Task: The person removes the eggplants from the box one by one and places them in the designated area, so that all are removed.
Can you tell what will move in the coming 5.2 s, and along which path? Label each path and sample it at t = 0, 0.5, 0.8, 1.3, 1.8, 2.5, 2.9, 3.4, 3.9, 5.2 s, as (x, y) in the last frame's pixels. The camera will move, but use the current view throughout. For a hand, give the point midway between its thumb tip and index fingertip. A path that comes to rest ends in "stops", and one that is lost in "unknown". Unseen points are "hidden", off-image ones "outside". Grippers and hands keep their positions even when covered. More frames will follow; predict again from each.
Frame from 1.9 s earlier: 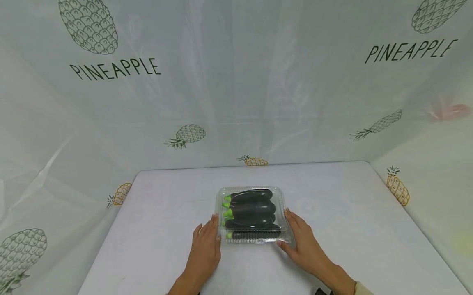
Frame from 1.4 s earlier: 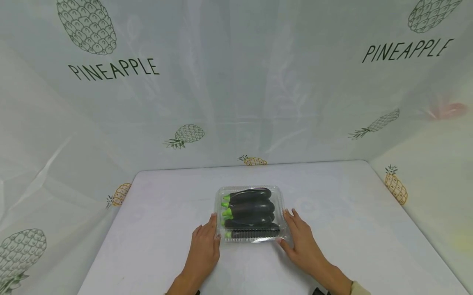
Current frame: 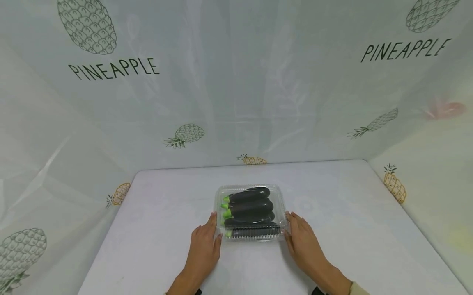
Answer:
left hand: (218, 228) (216, 225) (217, 225) (215, 220) (216, 223) (216, 229) (217, 233) (219, 238) (219, 239) (221, 230)
right hand: (288, 226) (289, 221) (292, 213) (291, 200) (290, 188) (286, 181) (285, 183) (286, 186) (284, 193) (273, 219)

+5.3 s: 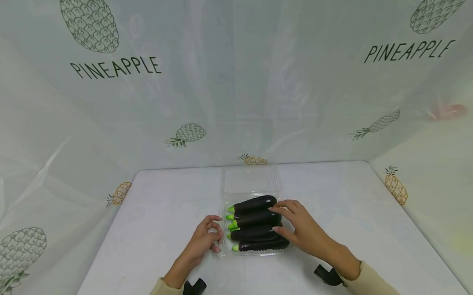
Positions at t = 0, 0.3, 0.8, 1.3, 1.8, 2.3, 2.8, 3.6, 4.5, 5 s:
dark purple eggplant: (255, 234) (255, 234) (256, 233) (256, 235) (255, 235) (258, 232) (272, 215) (298, 194) (310, 189) (315, 186)
right hand: (274, 222) (273, 235) (274, 240) (271, 239) (271, 239) (277, 232) (293, 216) (321, 196) (332, 191) (335, 189)

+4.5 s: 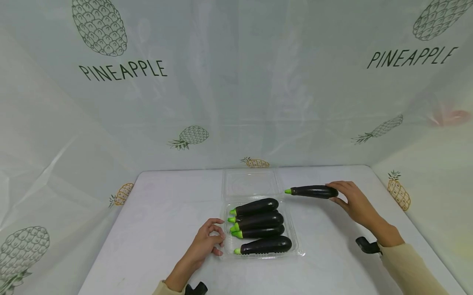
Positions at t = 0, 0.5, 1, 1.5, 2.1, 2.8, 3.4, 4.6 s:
right hand: (334, 195) (337, 193) (331, 189) (326, 187) (323, 188) (300, 197) (283, 215) (276, 226)

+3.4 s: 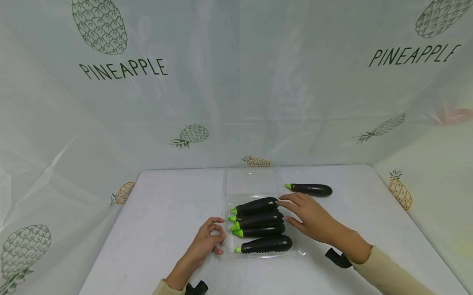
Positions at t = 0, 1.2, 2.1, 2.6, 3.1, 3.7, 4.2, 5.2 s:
dark purple eggplant: (259, 221) (259, 223) (258, 222) (259, 222) (272, 211) (301, 195) (314, 190) (325, 193)
right hand: (284, 214) (277, 225) (276, 222) (278, 220) (294, 209) (324, 197) (337, 194) (348, 198)

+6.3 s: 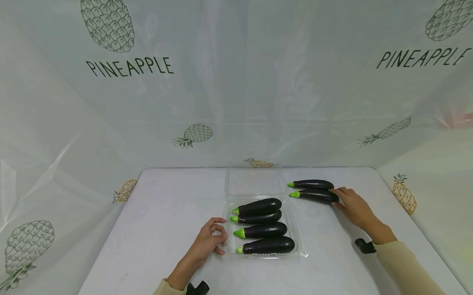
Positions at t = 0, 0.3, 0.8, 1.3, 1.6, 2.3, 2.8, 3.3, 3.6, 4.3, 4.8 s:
dark purple eggplant: (258, 206) (258, 206) (258, 206) (258, 206) (258, 206) (258, 208) (258, 209) (262, 207) (274, 203) (305, 200) (322, 201)
right hand: (336, 200) (336, 199) (323, 201) (295, 205) (282, 209) (272, 209) (271, 209) (278, 206) (291, 204) (323, 203) (341, 205)

